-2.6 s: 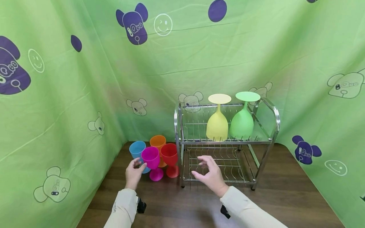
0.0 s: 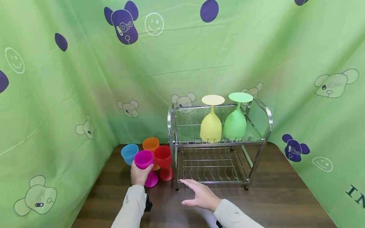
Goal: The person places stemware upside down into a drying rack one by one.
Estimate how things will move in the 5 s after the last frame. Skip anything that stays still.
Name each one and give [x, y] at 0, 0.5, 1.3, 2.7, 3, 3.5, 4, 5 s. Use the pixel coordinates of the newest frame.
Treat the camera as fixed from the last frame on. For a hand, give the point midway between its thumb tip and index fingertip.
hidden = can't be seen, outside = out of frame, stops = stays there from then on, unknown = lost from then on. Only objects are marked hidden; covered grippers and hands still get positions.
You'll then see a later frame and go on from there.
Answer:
magenta plastic goblet: [145, 165] [146, 167] [151, 169] [171, 175] [180, 174] [189, 170] [193, 170] [196, 172]
left hand: [153, 162] [154, 165] [158, 167] [173, 176] [180, 174] [183, 172] [186, 171] [194, 178]
right hand: [190, 191] [189, 190] [188, 187] [183, 180] [191, 175] [200, 171] [204, 172] [206, 171]

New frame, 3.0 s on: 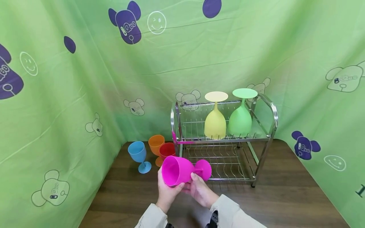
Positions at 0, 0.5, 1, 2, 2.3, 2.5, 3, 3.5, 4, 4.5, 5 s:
magenta plastic goblet: [184, 170] [193, 167] [197, 167] [200, 169] [198, 168] [198, 167] [198, 165] [201, 159] [202, 151] [198, 141] [197, 127]
left hand: [184, 170] [187, 169] [189, 168] [198, 175] [198, 175] [198, 174] [200, 172] [191, 166] [182, 157] [184, 154] [186, 152]
right hand: [194, 172] [204, 168] [208, 169] [209, 168] [209, 167] [209, 166] [210, 163] [213, 157] [214, 149] [210, 139] [208, 125]

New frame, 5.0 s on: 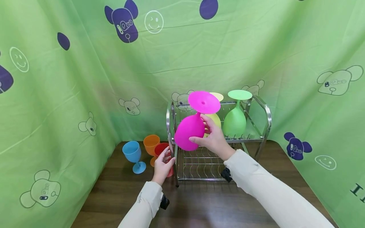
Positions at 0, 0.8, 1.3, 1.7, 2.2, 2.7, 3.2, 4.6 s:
magenta plastic goblet: [192, 127] [190, 119] [189, 116] [189, 116] [189, 118] [188, 121] stops
right hand: [203, 126] [201, 116] [199, 113] [199, 113] [198, 115] [198, 118] stops

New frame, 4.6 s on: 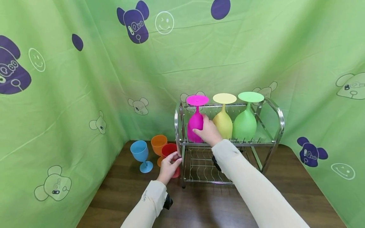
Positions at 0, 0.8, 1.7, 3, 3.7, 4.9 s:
red plastic goblet: [169, 151] [169, 151] [170, 157] [169, 161] [160, 161] [148, 168]
left hand: [190, 156] [178, 156] [178, 154] [177, 155] [162, 158] [146, 172]
right hand: [208, 121] [208, 119] [211, 160] [220, 174] [211, 183] [176, 192]

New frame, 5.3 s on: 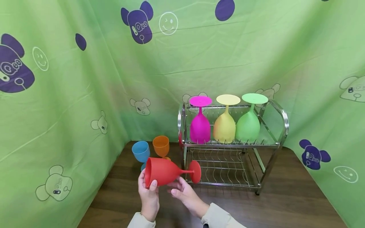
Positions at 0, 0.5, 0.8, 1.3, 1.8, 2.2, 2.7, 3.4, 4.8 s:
red plastic goblet: [168, 172] [179, 173] [186, 173] [195, 174] [206, 176] [213, 176] [219, 179] [229, 177] [242, 169]
left hand: [160, 172] [171, 172] [178, 173] [186, 174] [185, 170] [185, 160] [187, 156] [193, 156] [194, 156]
right hand: [180, 181] [189, 176] [195, 173] [204, 174] [216, 175] [222, 173] [227, 177] [235, 176] [251, 168]

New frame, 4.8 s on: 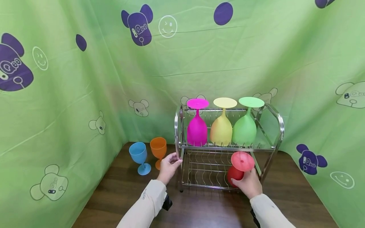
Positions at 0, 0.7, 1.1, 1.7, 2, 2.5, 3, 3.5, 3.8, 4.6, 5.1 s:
left hand: [191, 158] [190, 158] [191, 158] [191, 158] [191, 158] [190, 158] [186, 158] [174, 159] [170, 157] [166, 151] [167, 149]
right hand: [247, 171] [247, 175] [247, 174] [248, 173] [247, 173] [247, 173] [249, 176] [248, 178] [241, 181] [222, 185] [220, 189]

